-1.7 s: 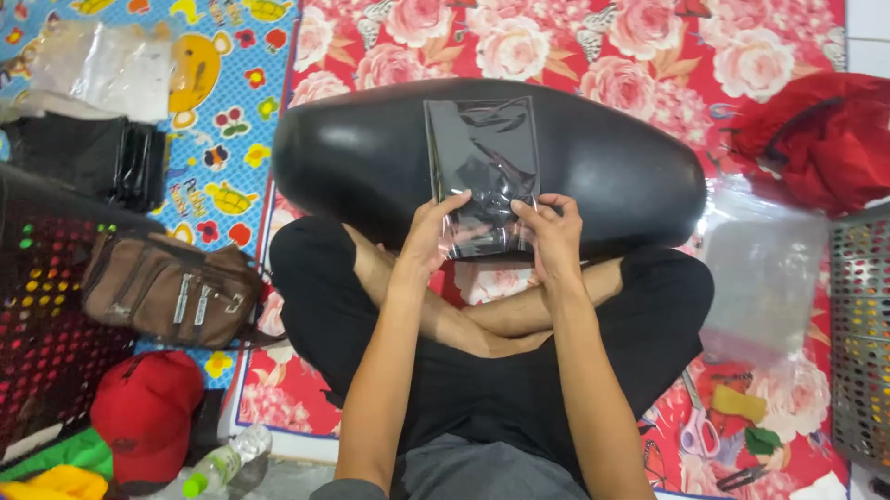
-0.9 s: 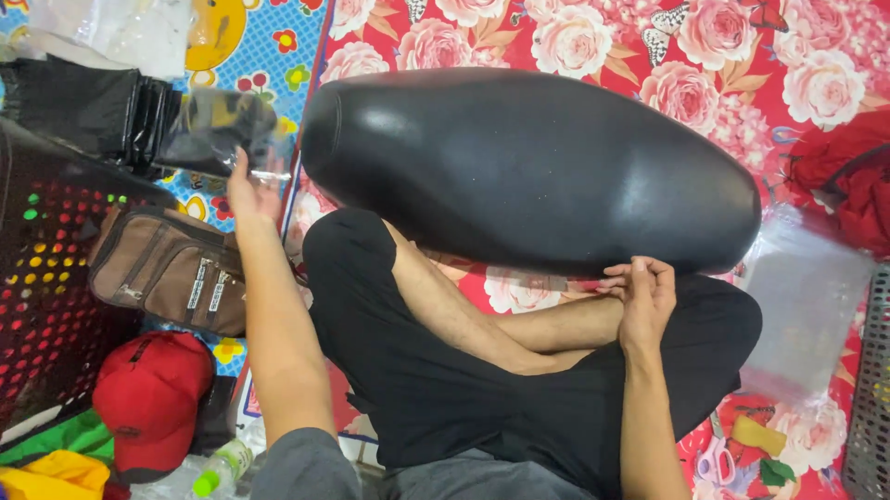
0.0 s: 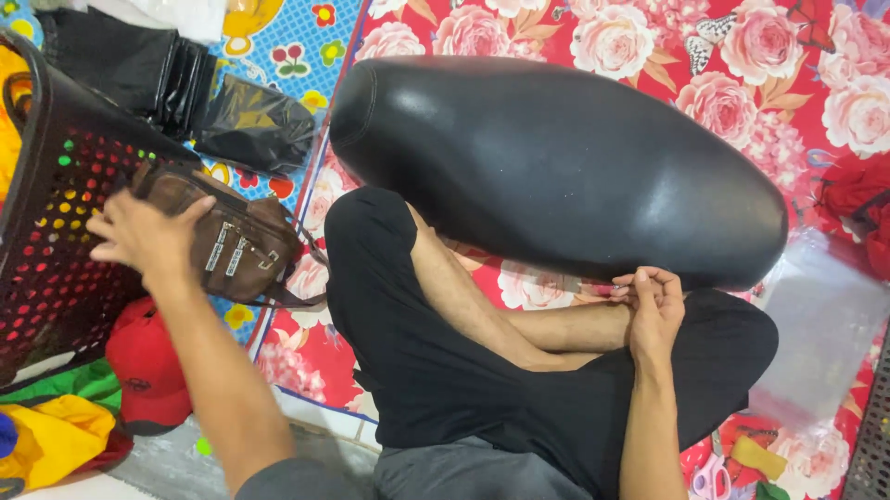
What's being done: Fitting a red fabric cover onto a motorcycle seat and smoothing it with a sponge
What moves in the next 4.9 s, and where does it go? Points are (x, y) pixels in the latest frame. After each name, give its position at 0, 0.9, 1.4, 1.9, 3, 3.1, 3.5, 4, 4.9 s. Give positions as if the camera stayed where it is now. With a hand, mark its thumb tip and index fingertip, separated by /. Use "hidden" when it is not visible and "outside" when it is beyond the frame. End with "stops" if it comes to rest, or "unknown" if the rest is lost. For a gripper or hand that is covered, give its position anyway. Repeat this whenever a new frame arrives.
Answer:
brown shoulder bag: (216, 236) hidden hidden hidden (269, 233) stops
red fabric seat cover with dark trim: (857, 206) (857, 206) (857, 206) (857, 206) outside outside (583, 197) (545, 207) (608, 144)
right hand: (644, 274)/(643, 270) (641, 269)/(642, 260) (760, 303)/(764, 303) outside unknown

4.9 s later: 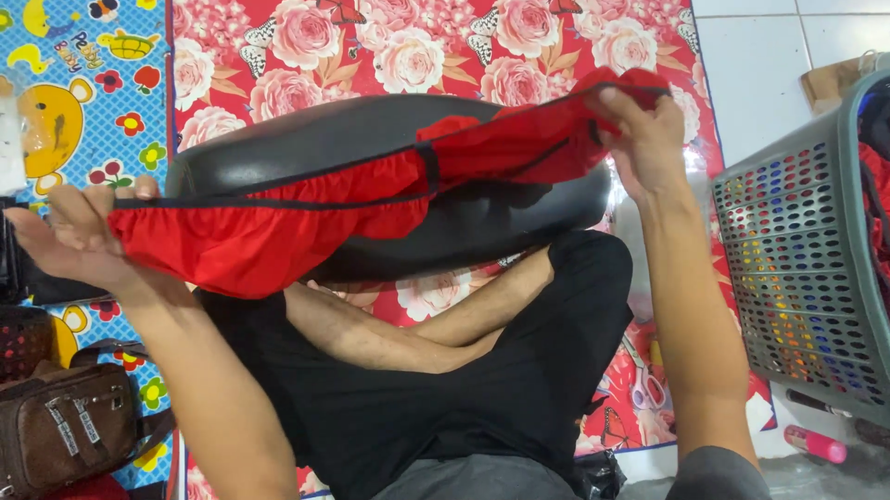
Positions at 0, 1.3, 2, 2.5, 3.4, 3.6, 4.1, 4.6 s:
red fabric seat cover with dark trim: (396, 181) (444, 183) (446, 175) (440, 178) stops
left hand: (14, 227)/(86, 248) (411, 197)/(414, 200) (420, 198)/(424, 214) (416, 197)/(423, 215) (407, 193)/(414, 181) (402, 196)/(404, 195) (407, 208)/(404, 198) (377, 182)/(386, 179)
right hand: (609, 101)/(619, 85) (434, 177)/(430, 176) (449, 194)/(447, 199) (440, 206)/(440, 202) (450, 178)/(459, 185) (450, 183)/(461, 194) (449, 173)/(455, 185) (451, 170)/(452, 181)

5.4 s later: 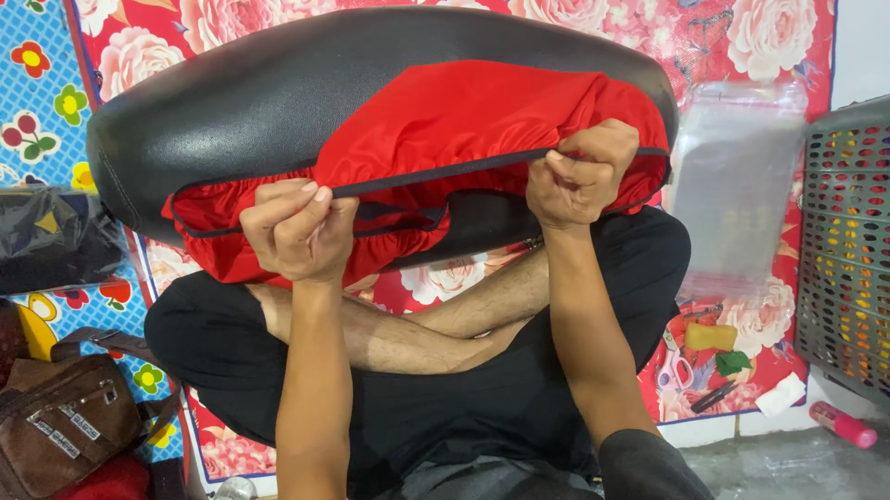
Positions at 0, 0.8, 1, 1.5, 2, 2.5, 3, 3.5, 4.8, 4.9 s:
red fabric seat cover with dark trim: (424, 160) (428, 165) (428, 165) (428, 165) (423, 160) (430, 161) (414, 173) (409, 171) (399, 179) (399, 179)
left hand: (320, 175)/(329, 192) (355, 150)/(362, 184) (342, 148)/(348, 188) (358, 153)/(363, 178) (334, 161)/(334, 164) (416, 160)/(421, 148) (317, 146)/(314, 147) (293, 161)/(294, 159) (324, 144)/(319, 182) (328, 145)/(322, 182)
right hand: (554, 138)/(550, 149) (511, 129)/(517, 164) (518, 124)/(529, 162) (513, 128)/(517, 159) (496, 120)/(493, 110) (462, 139)/(462, 157) (517, 113)/(513, 128) (574, 135)/(578, 144) (545, 121)/(567, 154) (542, 122)/(567, 154)

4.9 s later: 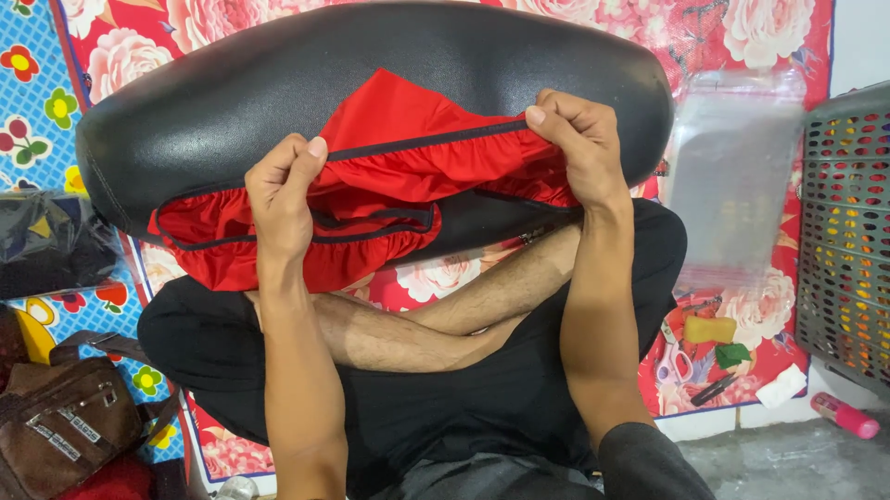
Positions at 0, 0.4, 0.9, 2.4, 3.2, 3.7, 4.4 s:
left hand: (316, 146)/(312, 184) (357, 189)/(362, 162) (345, 194)/(327, 138) (299, 138)/(307, 170) (352, 176)/(345, 156) (269, 166)/(285, 187) (363, 180)/(338, 162)
right hand: (534, 114)/(561, 146) (512, 148)/(493, 132) (482, 126)/(480, 134) (539, 108)/(534, 126) (506, 140)/(503, 126) (537, 122)/(533, 155) (511, 101)/(507, 124)

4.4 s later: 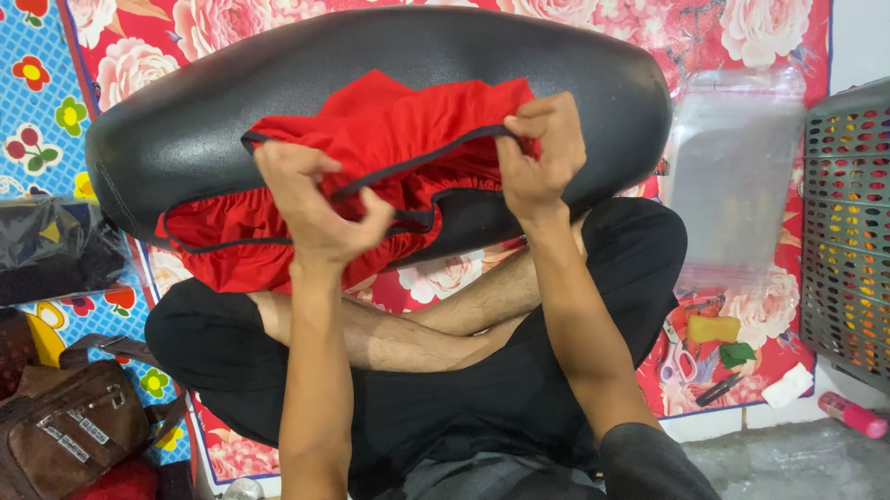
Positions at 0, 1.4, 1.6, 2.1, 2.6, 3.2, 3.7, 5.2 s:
red fabric seat cover with dark trim: (375, 174) (425, 166) (427, 166) (444, 172) (438, 199) (437, 195) (412, 160) (401, 172)
left hand: (363, 182)/(338, 164) (278, 183)/(273, 197) (265, 188)/(265, 207) (353, 173)/(344, 150) (322, 164)/(325, 185) (315, 164)/(319, 179) (268, 150)/(278, 136) (293, 177)/(286, 178)
right hand: (508, 103)/(504, 125) (562, 127)/(558, 127) (581, 137)/(583, 132) (509, 146)/(514, 118) (550, 125)/(566, 154) (552, 118)/(570, 150) (547, 106)/(551, 93) (488, 145)/(496, 109)

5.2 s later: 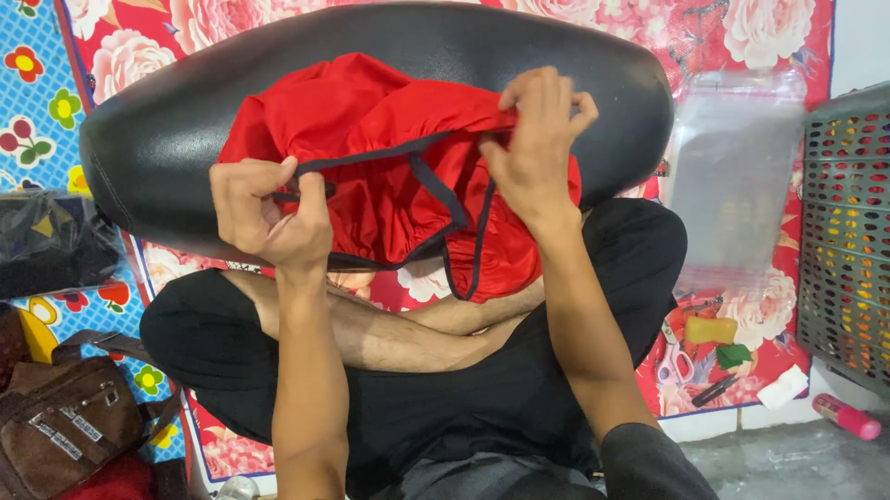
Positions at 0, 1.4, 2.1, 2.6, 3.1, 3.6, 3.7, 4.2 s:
red fabric seat cover with dark trim: (403, 167) (396, 170) (402, 175) (400, 175) (406, 184) (404, 186) stops
left hand: (293, 171)/(286, 172) (241, 146)/(235, 147) (236, 207)/(230, 218) (281, 172)/(274, 168) (315, 162)/(322, 178) (275, 144)/(283, 169) (273, 143)/(280, 169) (332, 156)/(330, 140)
right hand: (492, 140)/(500, 104) (471, 130)/(450, 130) (573, 141)/(574, 141) (556, 111)/(564, 102) (545, 118)/(553, 146) (564, 104)/(571, 119) (566, 103)/(563, 104) (511, 120)/(508, 104)

